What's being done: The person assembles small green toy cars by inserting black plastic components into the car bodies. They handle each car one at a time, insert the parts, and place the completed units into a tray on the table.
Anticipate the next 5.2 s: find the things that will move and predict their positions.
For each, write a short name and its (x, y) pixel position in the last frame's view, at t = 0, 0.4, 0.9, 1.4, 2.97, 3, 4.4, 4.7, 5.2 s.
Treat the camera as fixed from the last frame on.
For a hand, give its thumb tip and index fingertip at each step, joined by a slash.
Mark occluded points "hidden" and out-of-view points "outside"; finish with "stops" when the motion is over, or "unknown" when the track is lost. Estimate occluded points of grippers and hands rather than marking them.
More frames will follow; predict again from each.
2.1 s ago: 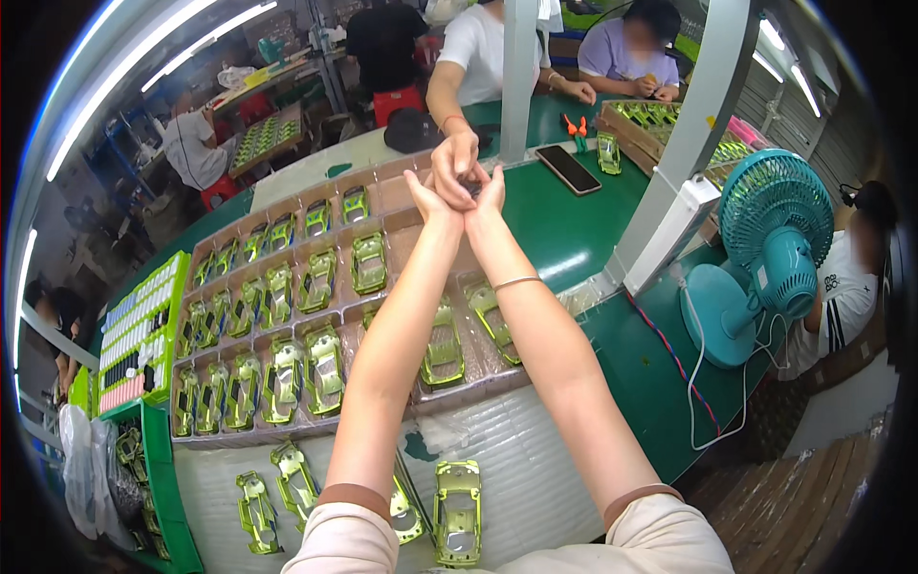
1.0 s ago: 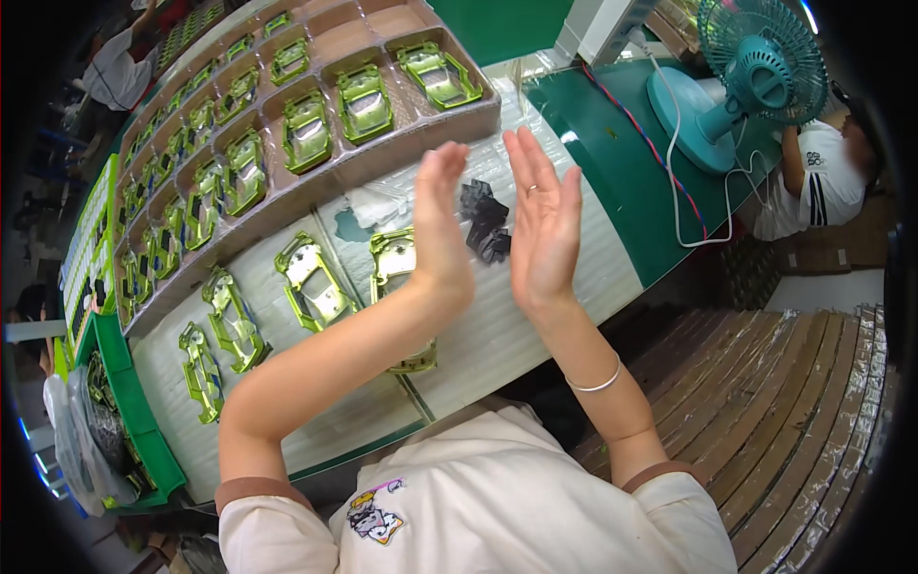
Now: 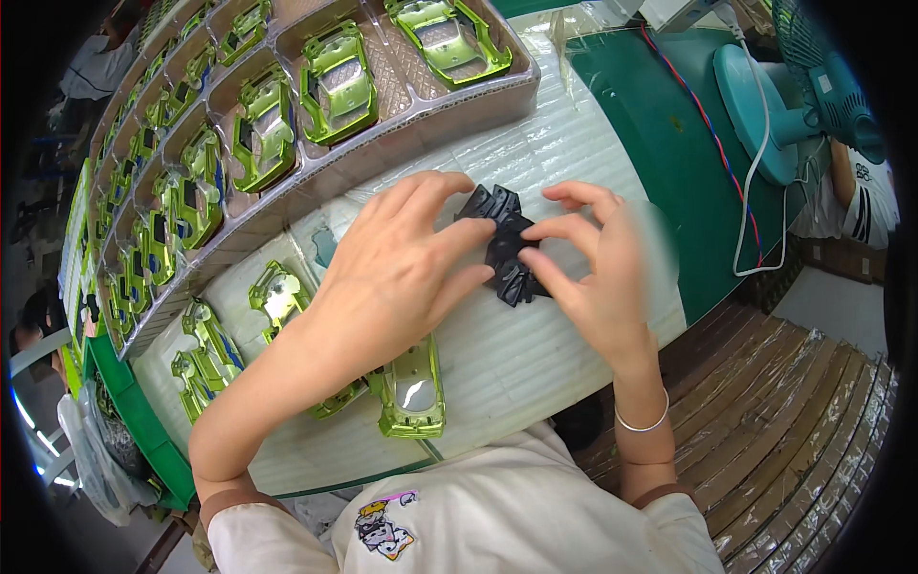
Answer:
bunch of black plastic parts: (505, 247) (521, 257) stops
green toy car body: (409, 366) (409, 366) (409, 366) (409, 366) (398, 349) (401, 351) (591, 350) (585, 361) (548, 414)
small black plastic part: hidden hidden hidden hidden hidden hidden (440, 237) (444, 235) (539, 430)
left hand: (472, 268)/(484, 226) (448, 265)/(456, 220) (370, 246)/(350, 248) (433, 11)/(455, 11) (379, 336)/(357, 344) (379, 335)/(359, 343) (422, 281)/(427, 260) (422, 283)/(427, 268) (487, 437)/(505, 425)
right hand: (537, 254)/(544, 231) (566, 228)/(572, 216) (662, 198)/(642, 204) (656, 37)/(606, 26) (453, 374)/(455, 289) (448, 380)/(456, 288) (536, 378)/(627, 303) (525, 394)/(622, 329) (511, 427)/(579, 399)

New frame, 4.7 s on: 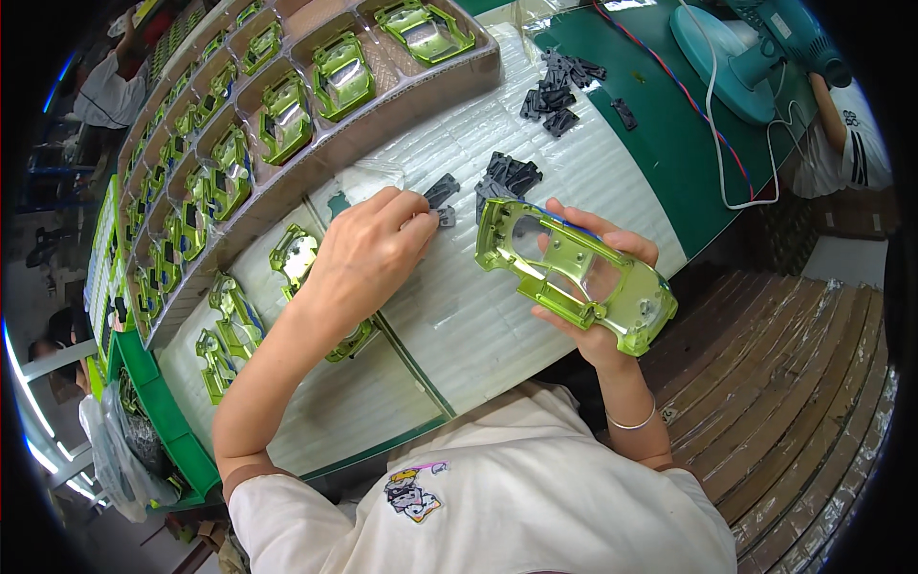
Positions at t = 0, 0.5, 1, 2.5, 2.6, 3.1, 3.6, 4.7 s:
green toy car body: (577, 274) (543, 319) (523, 337) (527, 334) (528, 328) (528, 354) (538, 357) outside
small black plastic part: (440, 191) (538, 341) (536, 367) (523, 373) (531, 301) hidden hidden hidden
left hand: (425, 236)/(428, 220) (489, 359)/(503, 338) (480, 382)/(504, 363) (508, 390)/(514, 354) (492, 387)/(469, 271) (487, 350)/(485, 286) (512, 405)/(502, 308) (365, 17)/outside
right hand: (527, 322)/(604, 235) (513, 349)/(569, 294) (507, 365)/(537, 311) (487, 402)/(520, 282) (659, 269)/(570, 179) (503, 341)/(516, 318) (498, 345)/(546, 309) (570, 206)/(573, 143)

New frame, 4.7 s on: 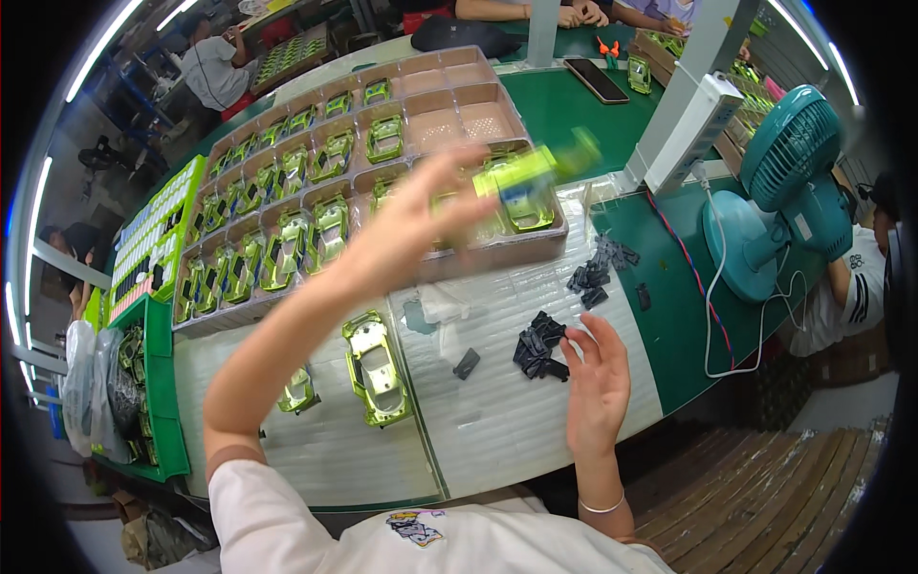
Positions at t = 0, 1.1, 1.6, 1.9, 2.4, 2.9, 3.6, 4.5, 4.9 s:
green toy car body: (528, 174) (425, 125) stops
green toy car body: (376, 369) (390, 408) (566, 422) (570, 396) (536, 436) (527, 437) (526, 441) (519, 436) (518, 438)
small black plastic part: (466, 363) (466, 363) (466, 363) (466, 362) (532, 465) (528, 470) stops
left hand: (496, 200)/(483, 155) (454, 305)/(456, 295) (457, 356)/(475, 355) (444, 361)/(458, 351) (482, 464)/(522, 454) (484, 477)/(518, 463) (481, 471)/(516, 455) (489, 470)/(514, 461) (497, 477)/(515, 463)
right hand: (581, 364)/(596, 318) (410, 407)/(405, 364) (603, 404)/(576, 375) (593, 421)/(597, 352) (530, 457)/(561, 423) (519, 449)/(544, 424) (516, 454)/(534, 422) (494, 478)/(524, 408) (490, 487)/(520, 410)

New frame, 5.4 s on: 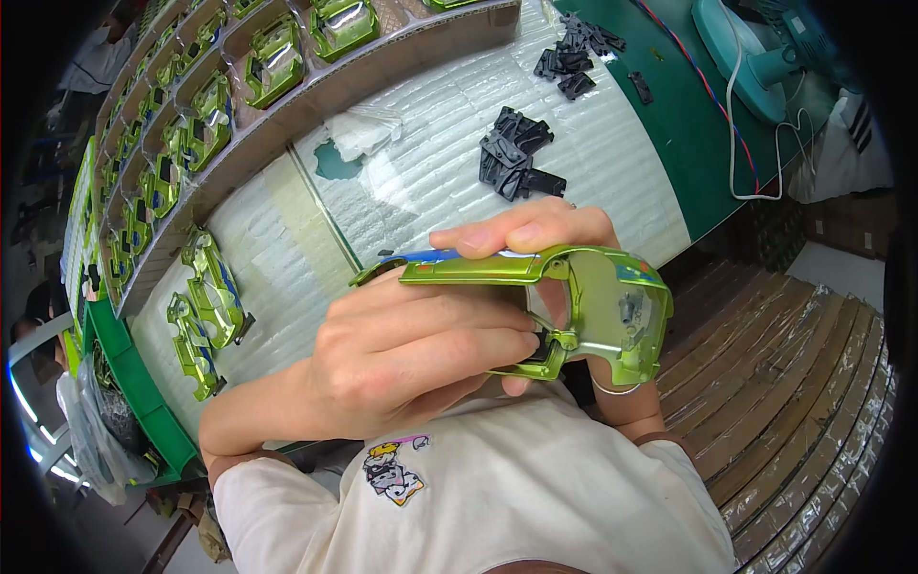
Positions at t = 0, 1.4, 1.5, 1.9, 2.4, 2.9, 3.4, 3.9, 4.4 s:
green toy car body: (519, 301) (559, 319) (559, 328) (567, 341) (554, 337) (430, 6) outside stops
green toy car body: (212, 287) (212, 287) (212, 287) (212, 287) (212, 287) (212, 287) (212, 287) (396, 268) (632, 246)
left hand: (508, 373)/(522, 335) (523, 387)/(526, 268) (521, 390)/(524, 272) (512, 409)/(516, 287) (433, 302)/(535, 260) outside (239, 123)/(162, 85) (392, 349)/(310, 247) (499, 160)/(526, 136)
right hand: (495, 390)/(505, 231) (500, 314)/(565, 254) (496, 320)/(569, 265) (508, 323)/(572, 273) (565, 303)/(576, 271) (551, 211)/(557, 136) (561, 237)/(560, 153) (451, 370)/(420, 209) (627, 304)/(646, 187)

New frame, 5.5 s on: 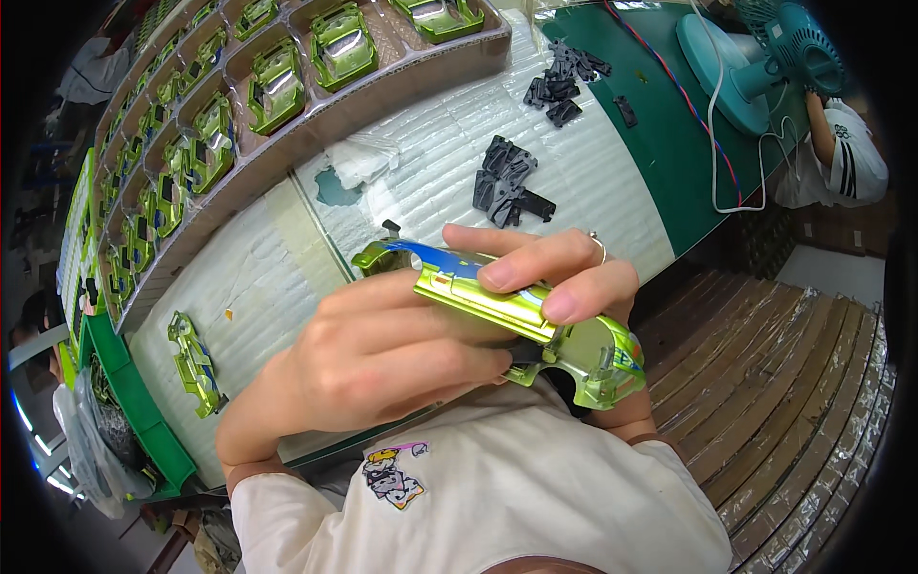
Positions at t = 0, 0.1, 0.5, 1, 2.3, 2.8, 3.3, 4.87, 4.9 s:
green toy car body: (502, 316) (497, 314) (501, 327) (499, 322) (589, 313) (605, 319) (657, 172) (497, 231) (495, 231)
small black plastic part: (522, 353) (519, 351) (520, 362) (514, 357) hidden hidden hidden (500, 197) (500, 197)
left hand: (480, 374)/(502, 359) (470, 375)/(493, 352) (461, 383)/(490, 353) (458, 380)/(485, 358) (521, 365)/(539, 256) (527, 363)/(558, 266) (565, 243)/(632, 177) (484, 212)/(464, 200) (482, 212)/(461, 200)
right hand: (519, 339)/(543, 304) (508, 344)/(534, 306) (508, 369)/(538, 308) (492, 374)/(514, 282) (545, 297)/(585, 249) (555, 306)/(592, 263) (651, 263)/(620, 160) (427, 297)/(508, 206) (424, 298)/(506, 205)

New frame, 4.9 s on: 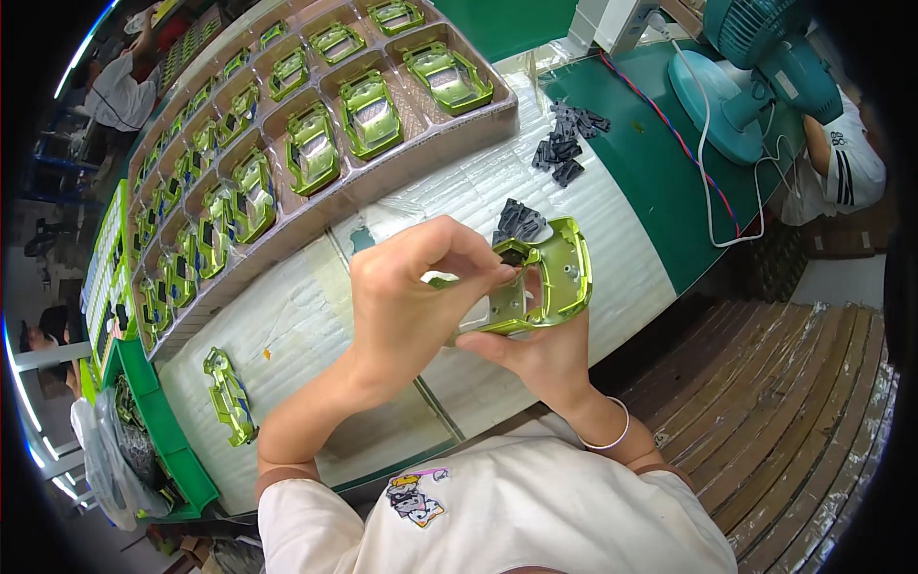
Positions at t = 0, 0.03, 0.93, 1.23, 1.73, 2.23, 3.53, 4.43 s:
green toy car body: (509, 287) (508, 287) (511, 283) (515, 298) (496, 292) (399, 333) (411, 370) (406, 376)
left hand: (499, 270)/(482, 261) (497, 270)/(479, 261) (496, 266)/(470, 258) (492, 271)/(472, 261) (484, 274)/(483, 243) (431, 282)/(399, 261) (484, 344)/(444, 313) (468, 358)/(426, 317)
right hand: (452, 343)/(520, 264) (450, 344)/(518, 262) (455, 357)/(512, 243) (450, 358)/(522, 247) (461, 343)/(499, 243) (442, 353)/(460, 258) (446, 337)/(467, 296) (440, 341)/(452, 310)

